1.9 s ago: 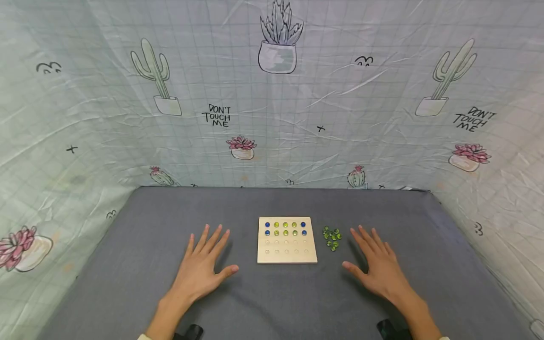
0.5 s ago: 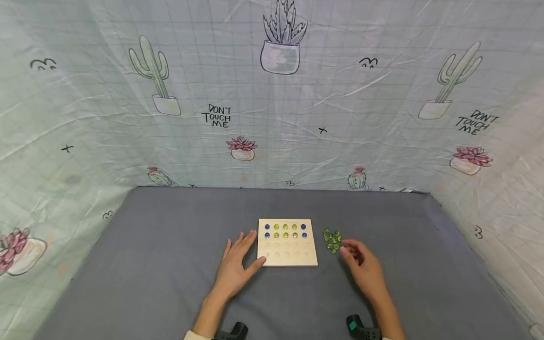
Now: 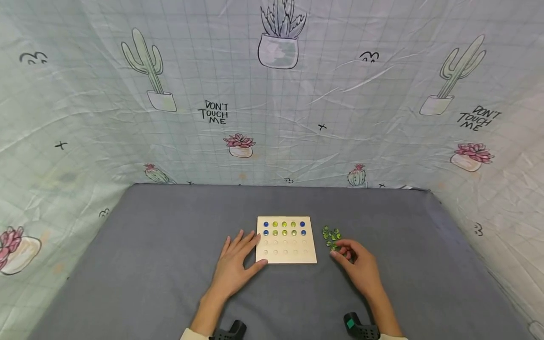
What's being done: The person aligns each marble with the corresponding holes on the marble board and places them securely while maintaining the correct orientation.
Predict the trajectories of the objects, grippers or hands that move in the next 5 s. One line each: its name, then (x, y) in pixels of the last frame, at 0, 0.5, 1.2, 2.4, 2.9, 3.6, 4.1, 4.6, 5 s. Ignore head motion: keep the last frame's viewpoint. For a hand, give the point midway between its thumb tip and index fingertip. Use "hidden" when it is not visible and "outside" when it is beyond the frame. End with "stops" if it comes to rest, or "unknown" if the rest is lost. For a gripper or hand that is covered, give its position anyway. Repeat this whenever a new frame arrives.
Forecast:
green glass marble: (333, 249) (332, 249) (332, 252) (324, 243) (304, 236) (282, 233) (274, 238) (270, 242) (267, 243)
right hand: (332, 249) (330, 252) (331, 254) (323, 245) (302, 238) (279, 235) (270, 239) (267, 243) (264, 244)

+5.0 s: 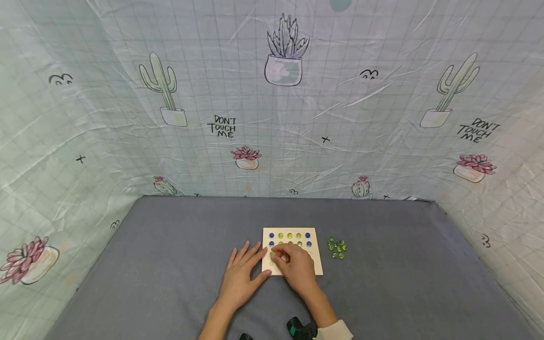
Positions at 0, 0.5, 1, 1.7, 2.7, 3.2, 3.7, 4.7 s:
right hand: (270, 255) (270, 254) (270, 253) (270, 253) (296, 244) (311, 240) (323, 240) (341, 244)

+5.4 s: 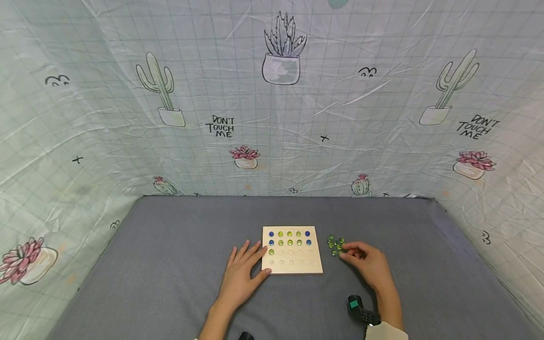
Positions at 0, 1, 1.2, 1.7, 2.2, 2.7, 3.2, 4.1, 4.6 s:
green glass marble: (341, 253) (340, 253) (340, 253) (339, 251) (333, 247) (322, 247) (313, 248) (298, 250) (293, 252)
right hand: (341, 253) (340, 255) (340, 255) (339, 251) (332, 248) (320, 249) (311, 251) (295, 254) (289, 254)

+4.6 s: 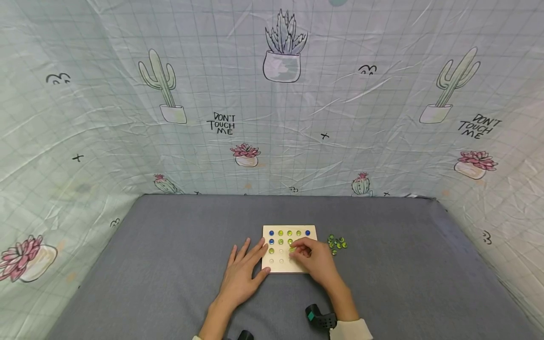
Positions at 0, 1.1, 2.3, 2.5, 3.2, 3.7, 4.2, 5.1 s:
green glass marble: (292, 250) (282, 250) stops
right hand: (289, 253) (279, 253) (279, 252) (279, 252) (284, 249) (300, 245) (314, 246) (334, 249)

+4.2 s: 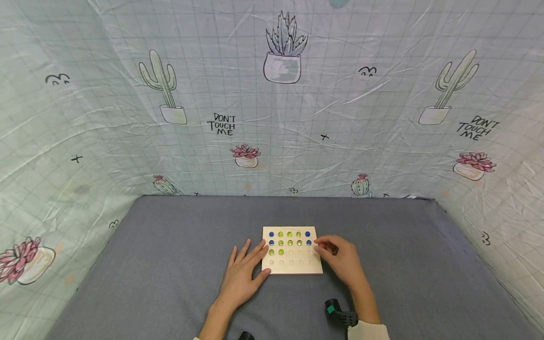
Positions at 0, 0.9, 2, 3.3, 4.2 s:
right hand: (314, 247) (334, 250) (332, 255) (329, 258) (326, 252)

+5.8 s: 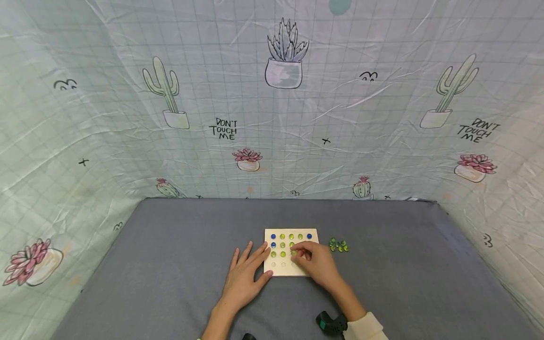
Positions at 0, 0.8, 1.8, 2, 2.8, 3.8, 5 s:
right hand: (290, 255) (290, 255) (320, 247) (327, 247) (345, 249) stops

